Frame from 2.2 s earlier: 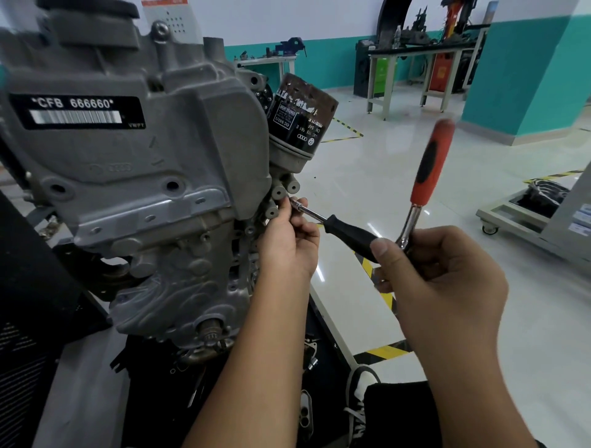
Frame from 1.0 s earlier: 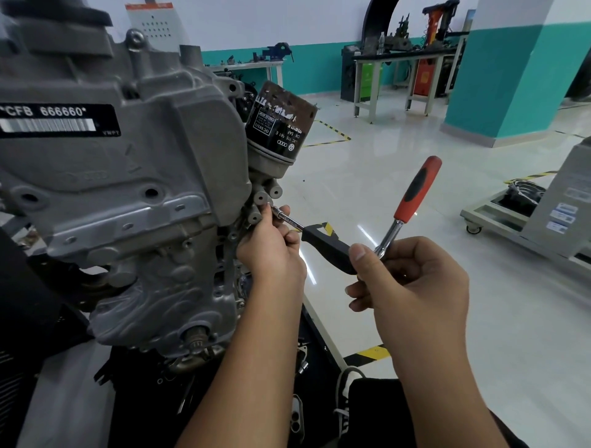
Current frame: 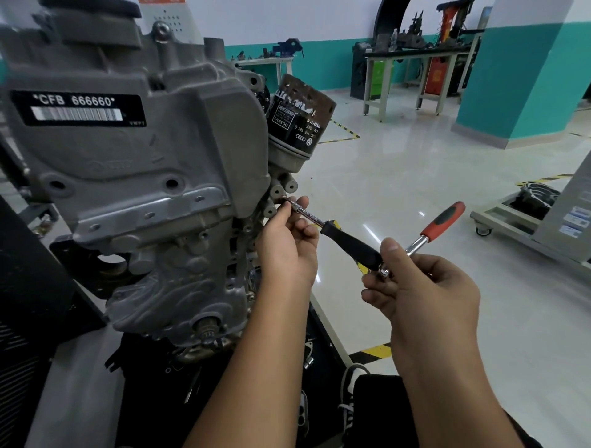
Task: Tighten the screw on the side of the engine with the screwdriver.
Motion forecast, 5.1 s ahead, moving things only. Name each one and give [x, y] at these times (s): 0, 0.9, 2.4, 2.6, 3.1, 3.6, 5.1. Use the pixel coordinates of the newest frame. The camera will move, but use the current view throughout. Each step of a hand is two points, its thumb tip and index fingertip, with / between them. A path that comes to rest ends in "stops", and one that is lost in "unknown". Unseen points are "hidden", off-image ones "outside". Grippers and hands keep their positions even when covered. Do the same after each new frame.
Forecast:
black screwdriver with attached red ratchet handle: [363, 253] [361, 248] [347, 232] [351, 223] [348, 225] [339, 229] [359, 235]
left hand: [294, 206]/[299, 204] [349, 236]/[361, 233] [334, 225]/[353, 224] [335, 217]/[359, 225] [338, 210]/[363, 222] [336, 220]/[352, 220] [340, 220]/[356, 222]
right hand: [388, 241]/[392, 261] [382, 226]/[378, 253] [341, 234]/[363, 235] [349, 229]/[353, 219] [345, 242]/[357, 213] [350, 226]/[358, 224] [350, 249]/[371, 226]

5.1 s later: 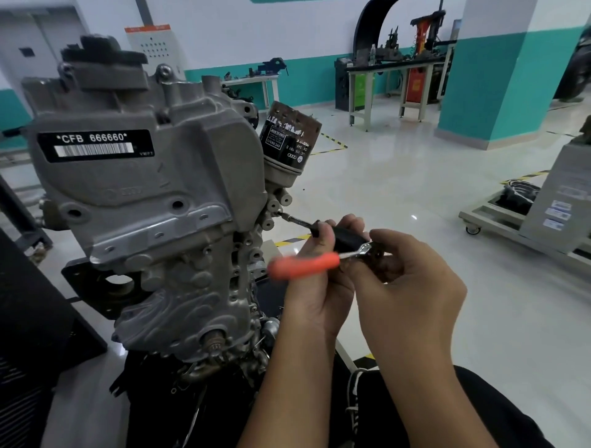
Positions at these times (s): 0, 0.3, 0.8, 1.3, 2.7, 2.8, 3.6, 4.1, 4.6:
black screwdriver with attached red ratchet handle: [351, 240] [348, 243] [341, 240] [345, 230] [354, 240] [352, 239] [354, 242] [342, 249] [344, 245]
left hand: [333, 227]/[348, 228] [332, 229]/[350, 227] [332, 229]/[341, 226] [327, 225]/[341, 217] [343, 226]/[344, 225] [339, 227]/[343, 223] [340, 226]/[340, 227] [331, 226]/[335, 222] [330, 228]/[335, 224]
right hand: [344, 253]/[361, 231] [351, 248]/[360, 234] [349, 239]/[363, 241] [365, 260]/[364, 253] [356, 256]/[366, 229] [356, 249]/[372, 240] [353, 262]/[366, 243] [353, 240]/[363, 240] [349, 249]/[357, 244]

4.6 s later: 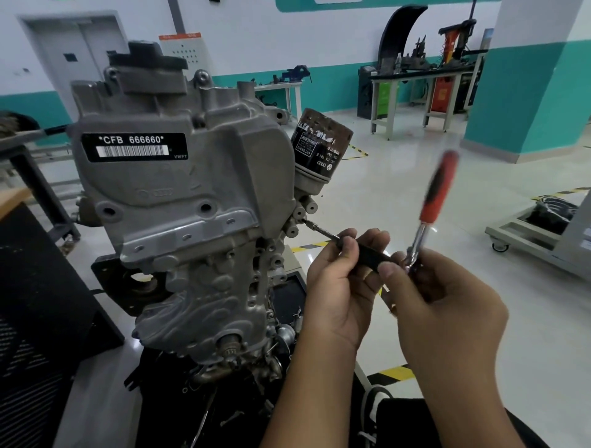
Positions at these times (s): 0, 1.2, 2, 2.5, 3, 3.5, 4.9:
black screwdriver with attached red ratchet handle: [372, 259] [370, 262] [373, 262] [380, 256] [382, 256] [383, 258] [384, 266]
left hand: [357, 239]/[362, 235] [355, 242]/[358, 238] [358, 243]/[361, 237] [365, 240]/[370, 237] [370, 245]/[368, 240] [365, 245]/[370, 235] [369, 247]/[375, 247]
right hand: [380, 263]/[389, 259] [393, 249]/[393, 262] [389, 253]/[390, 271] [384, 270]/[403, 250] [395, 259]/[412, 255] [381, 274]/[395, 256] [384, 278]/[397, 273]

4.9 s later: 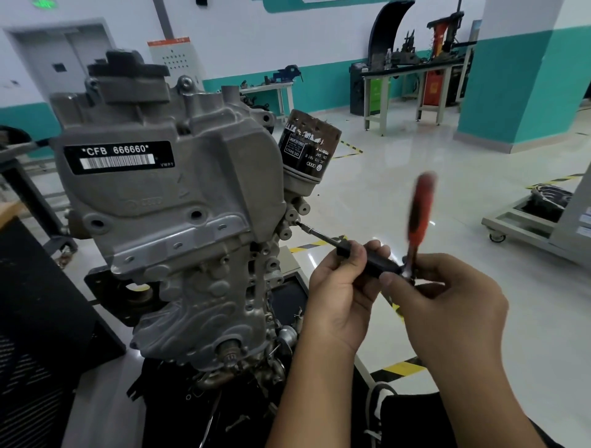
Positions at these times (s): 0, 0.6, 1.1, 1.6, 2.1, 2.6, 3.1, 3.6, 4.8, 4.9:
black screwdriver with attached red ratchet handle: [378, 264] [365, 256] [371, 264] [372, 252] [382, 254] [370, 257] [378, 257] [372, 252] [378, 258] [377, 256]
right hand: [378, 276]/[390, 270] [366, 259]/[384, 268] [383, 255]/[384, 264] [378, 275]/[385, 255] [380, 273]/[387, 248] [383, 256]/[388, 270] [383, 266]/[391, 255] [378, 269]/[385, 257] [385, 263]/[401, 243] [382, 271]/[397, 250]

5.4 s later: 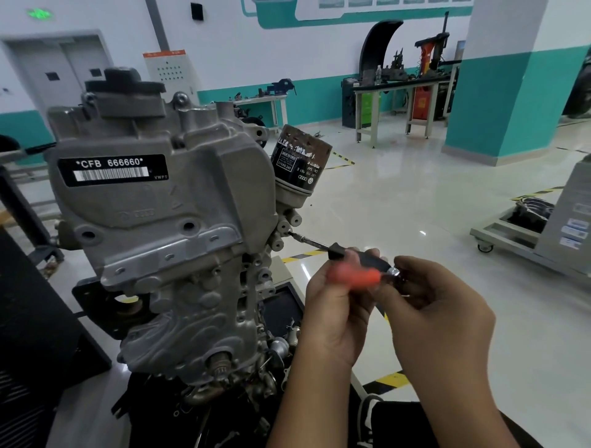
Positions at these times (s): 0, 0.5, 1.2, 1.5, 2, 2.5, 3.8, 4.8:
black screwdriver with attached red ratchet handle: [371, 263] [360, 266] [366, 262] [363, 275] [358, 268] [363, 272] [356, 271] [356, 274]
left hand: [357, 253]/[368, 257] [354, 254]/[357, 252] [364, 252]/[367, 259] [349, 250]/[363, 257] [354, 251]/[354, 251] [355, 256]/[368, 256] [351, 257]/[362, 257] [344, 256]/[359, 258]
right hand: [370, 279]/[387, 268] [368, 270]/[378, 277] [365, 284]/[381, 268] [360, 290]/[370, 282] [363, 282]/[373, 272] [373, 276]/[377, 289] [361, 276]/[371, 277] [373, 271]/[378, 293]

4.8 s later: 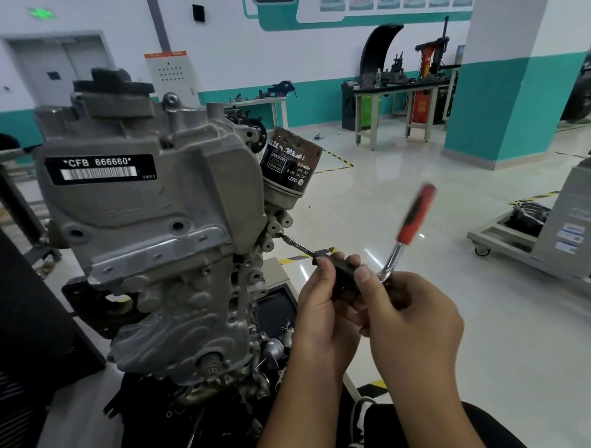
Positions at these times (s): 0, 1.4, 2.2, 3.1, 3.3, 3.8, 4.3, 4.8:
left hand: [333, 258]/[349, 260] [341, 269]/[344, 264] [332, 275]/[355, 273] [328, 262]/[353, 263] [321, 261]/[348, 264] [327, 268]/[350, 262] [335, 262]/[357, 260] [337, 258]/[355, 262]
right hand: [360, 273]/[365, 295] [359, 278]/[369, 297] [353, 275]/[362, 295] [344, 286]/[350, 282] [357, 268]/[350, 294] [351, 280]/[350, 289] [354, 294]/[356, 269] [340, 291]/[348, 270]

